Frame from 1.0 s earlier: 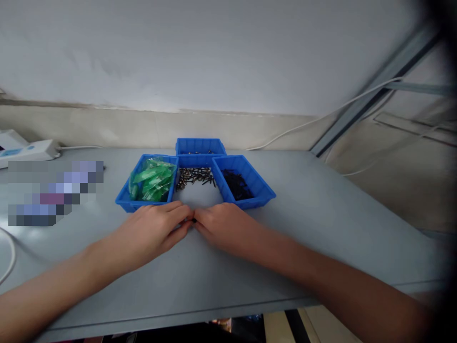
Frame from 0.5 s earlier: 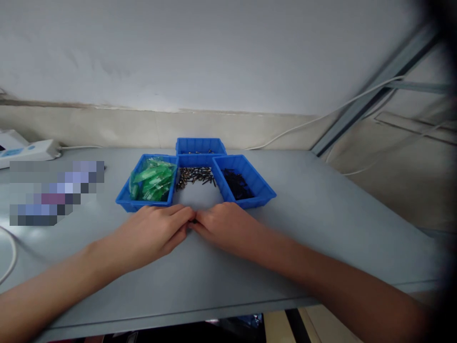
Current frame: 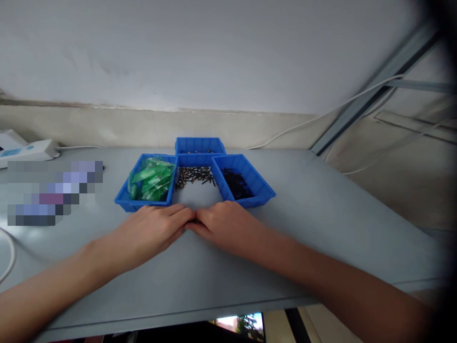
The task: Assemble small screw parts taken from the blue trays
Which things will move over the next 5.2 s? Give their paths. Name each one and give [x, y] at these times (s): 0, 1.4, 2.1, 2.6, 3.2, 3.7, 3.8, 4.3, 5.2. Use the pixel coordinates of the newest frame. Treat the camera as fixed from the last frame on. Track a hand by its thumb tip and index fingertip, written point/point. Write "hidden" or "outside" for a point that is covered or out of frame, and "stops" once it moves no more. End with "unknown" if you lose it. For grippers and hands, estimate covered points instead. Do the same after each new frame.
small black screw part: [193, 221] [191, 217] [190, 219] [189, 219] [189, 220] [191, 213] stops
left hand: [185, 226]/[186, 228] [188, 224]/[179, 226] [183, 223]/[177, 226] [183, 224]/[178, 227] [181, 224]/[175, 226] stops
right hand: [191, 223]/[198, 225] [199, 218]/[200, 221] [195, 221]/[198, 218] [194, 223]/[196, 220] [201, 219]/[197, 218] [195, 220]/[198, 213] [197, 218]/[198, 211] [197, 217]/[200, 214] [203, 215]/[200, 212]

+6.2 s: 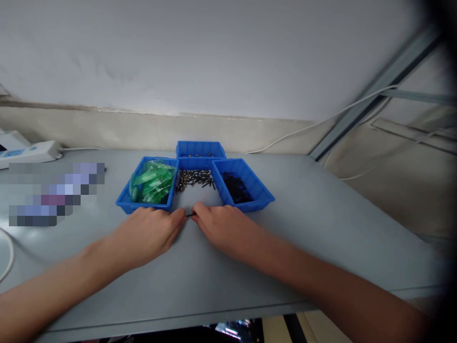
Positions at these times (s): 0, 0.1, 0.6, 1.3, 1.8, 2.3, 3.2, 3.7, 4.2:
small black screw part: [191, 214] [190, 215] [189, 218] [191, 222] [192, 224] [191, 223] [190, 221] hidden hidden
left hand: [180, 222]/[174, 227] [179, 222]/[174, 227] [179, 223]/[174, 226] [187, 224]/[176, 231] [188, 227]/[178, 234] [183, 227]/[176, 231] [184, 227]/[176, 231] [188, 226]/[183, 229] [187, 230]/[183, 233]
right hand: [201, 219]/[201, 218] [200, 219]/[200, 218] [197, 219]/[199, 220] [200, 224]/[198, 227] [199, 224]/[199, 228] [197, 224]/[200, 222] stops

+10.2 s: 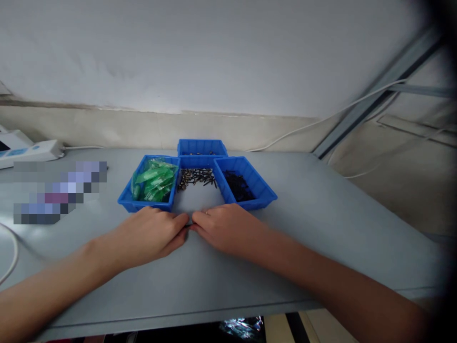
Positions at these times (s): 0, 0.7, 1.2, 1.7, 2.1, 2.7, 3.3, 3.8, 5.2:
small black screw part: [190, 226] [193, 220] [193, 217] [190, 222] [191, 219] [192, 209] hidden hidden hidden
left hand: [183, 230]/[178, 233] [187, 225]/[189, 222] [188, 223]/[189, 217] [188, 225]/[181, 229] [188, 223]/[179, 226] [184, 219]/[175, 225] [179, 237]/[173, 245] [180, 234]/[173, 242] [177, 221]/[169, 225]
right hand: [201, 224]/[202, 228] [199, 221]/[197, 225] [199, 219]/[198, 223] [192, 227]/[199, 226] [197, 218]/[203, 222] [211, 213]/[204, 219] [204, 191]/[200, 187] [187, 193]/[183, 191] [193, 220]/[190, 222]

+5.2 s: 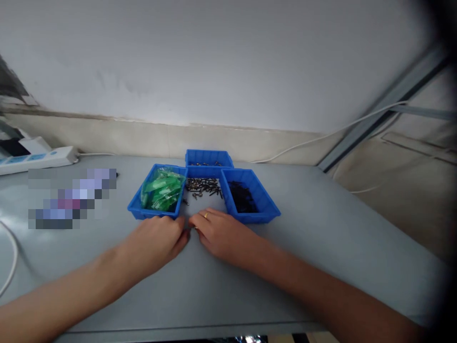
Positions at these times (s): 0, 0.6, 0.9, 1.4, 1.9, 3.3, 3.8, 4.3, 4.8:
left hand: [185, 230]/[177, 234] [187, 229]/[185, 229] [184, 231]/[186, 229] [189, 232]/[186, 233] [191, 234]/[184, 236] [194, 235]/[186, 238] [192, 236]/[184, 239] [194, 239]/[185, 243] [194, 237]/[188, 239]

